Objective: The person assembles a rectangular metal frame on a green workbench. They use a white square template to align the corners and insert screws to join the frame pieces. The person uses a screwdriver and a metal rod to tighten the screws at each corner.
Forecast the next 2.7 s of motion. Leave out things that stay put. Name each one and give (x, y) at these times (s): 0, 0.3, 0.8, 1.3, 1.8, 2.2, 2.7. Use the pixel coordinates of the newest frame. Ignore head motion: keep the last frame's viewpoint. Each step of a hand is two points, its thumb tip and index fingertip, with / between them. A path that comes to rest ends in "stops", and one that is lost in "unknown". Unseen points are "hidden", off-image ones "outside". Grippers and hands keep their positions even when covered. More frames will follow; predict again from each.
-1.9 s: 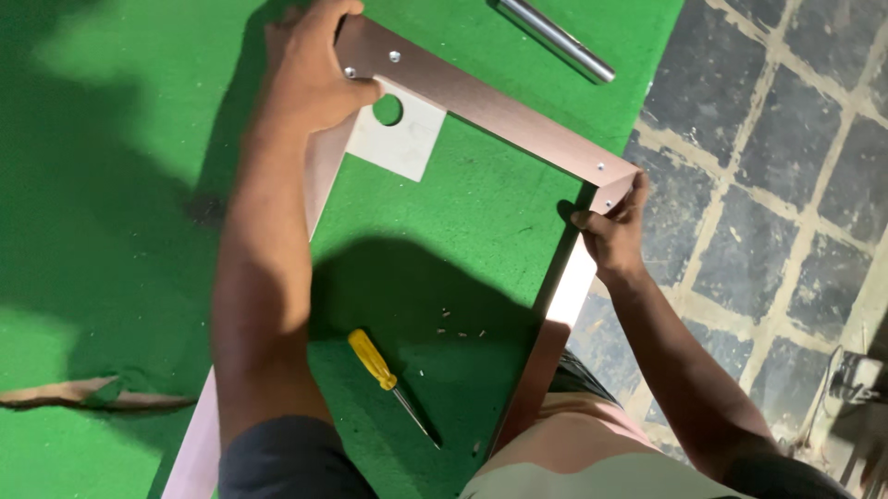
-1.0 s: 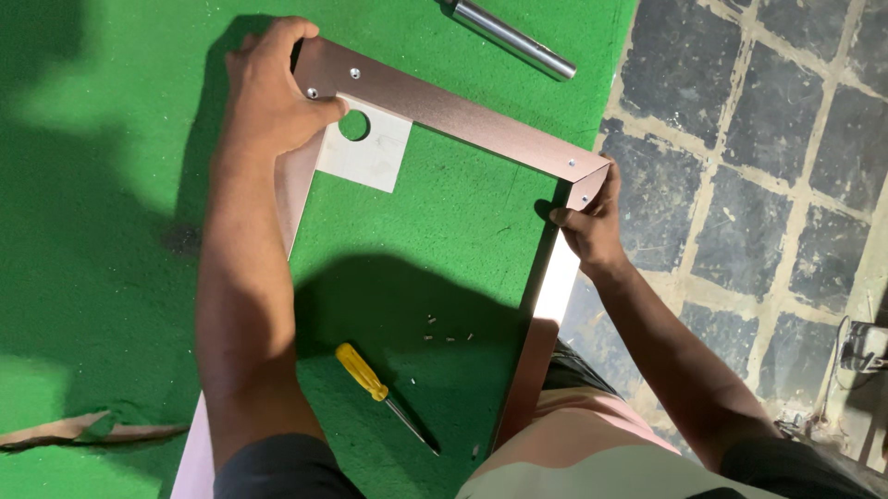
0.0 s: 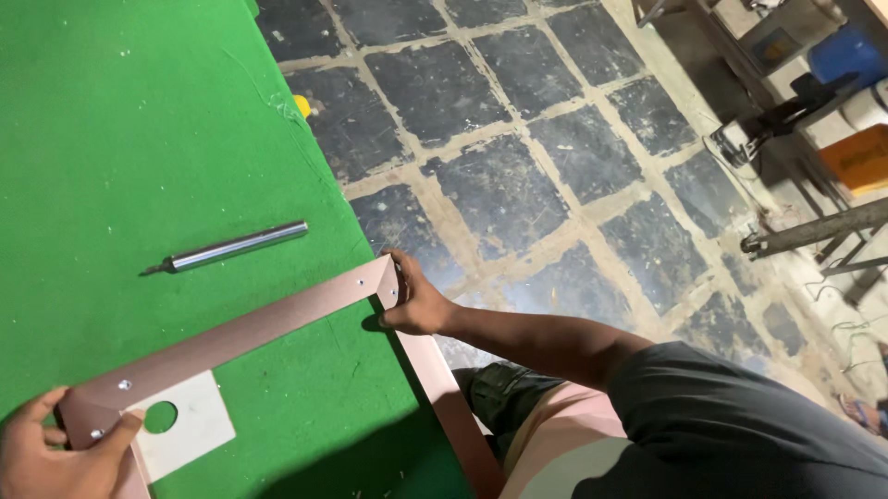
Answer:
copper-colored rectangular metal frame: (236, 337) (239, 339) (255, 315) (267, 310) (244, 311) (247, 320) (245, 325)
left hand: (142, 404)/(63, 390) (140, 412)/(59, 392) (160, 400)/(87, 368) (162, 391)/(69, 366) (163, 397)/(77, 371) stops
right hand: (382, 317)/(383, 246) (386, 319)/(385, 251) (337, 314)/(312, 273) (198, 369)/(143, 345) (203, 371)/(159, 341) (121, 346)/(144, 333) (123, 354)/(147, 339)

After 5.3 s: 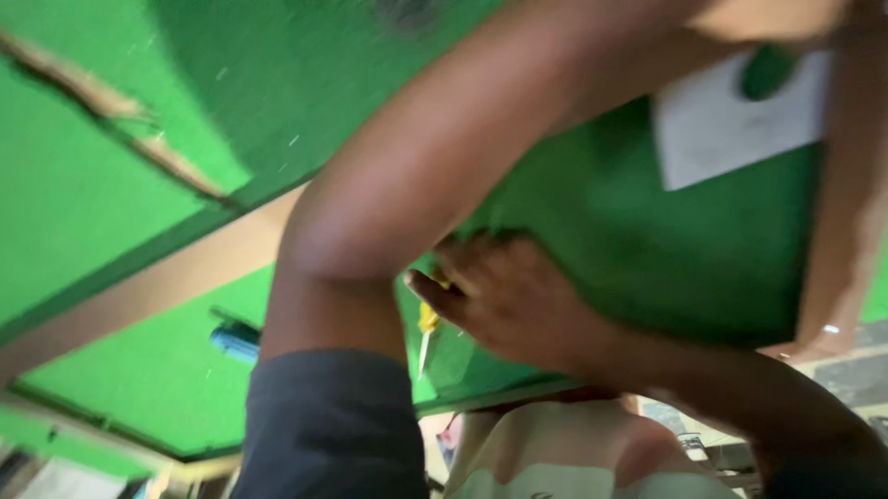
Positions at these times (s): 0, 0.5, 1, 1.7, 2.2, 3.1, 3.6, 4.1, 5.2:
yellow-handled screwdriver: (429, 319) outside outside hidden outside outside outside outside outside
copper-colored rectangular metal frame: hidden (851, 164) (866, 152) (863, 159) (844, 167) (844, 175) (852, 172) (849, 170) (870, 197)
right hand: (457, 317)/(422, 283) outside outside unknown

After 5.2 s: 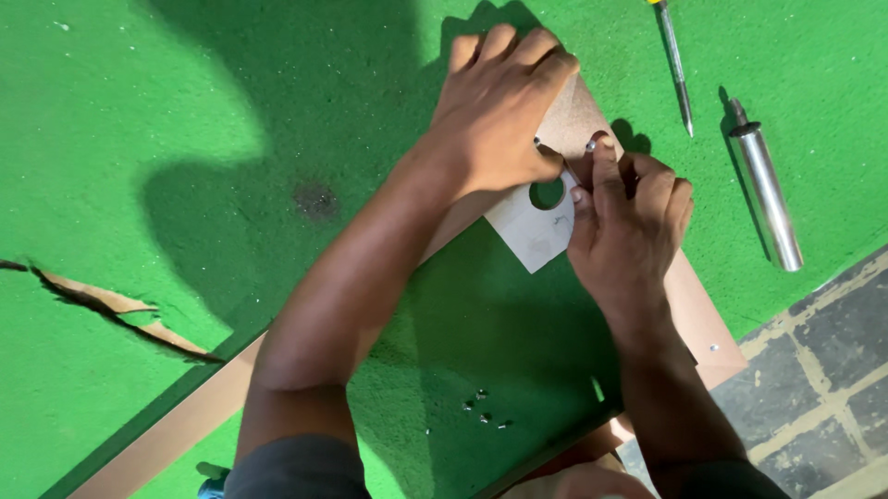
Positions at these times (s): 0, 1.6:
left hand: (545, 166)/(567, 63) (563, 164)/(544, 151)
right hand: (576, 189)/(598, 141) (500, 414)/(488, 399)

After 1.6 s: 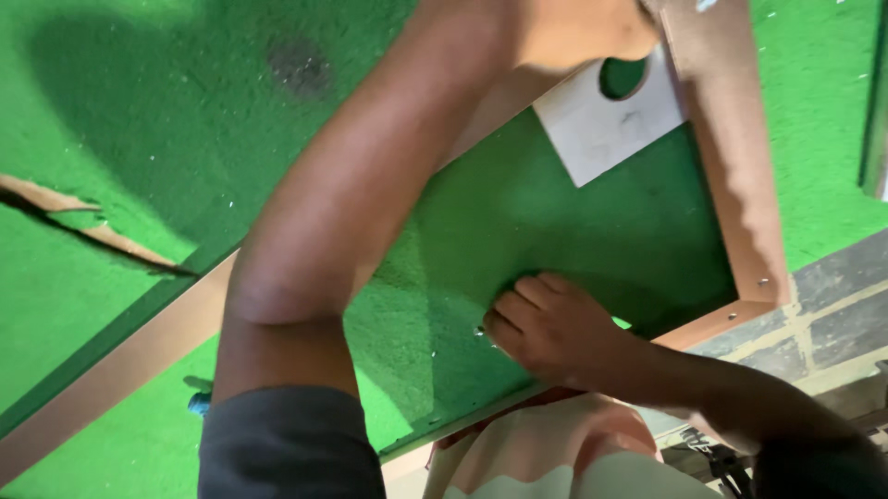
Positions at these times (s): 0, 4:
silver cylindrical rod tool: (880, 139) outside
left hand: (628, 39)/(601, 20) (613, 34)/outside
right hand: (509, 334)/(497, 319) outside

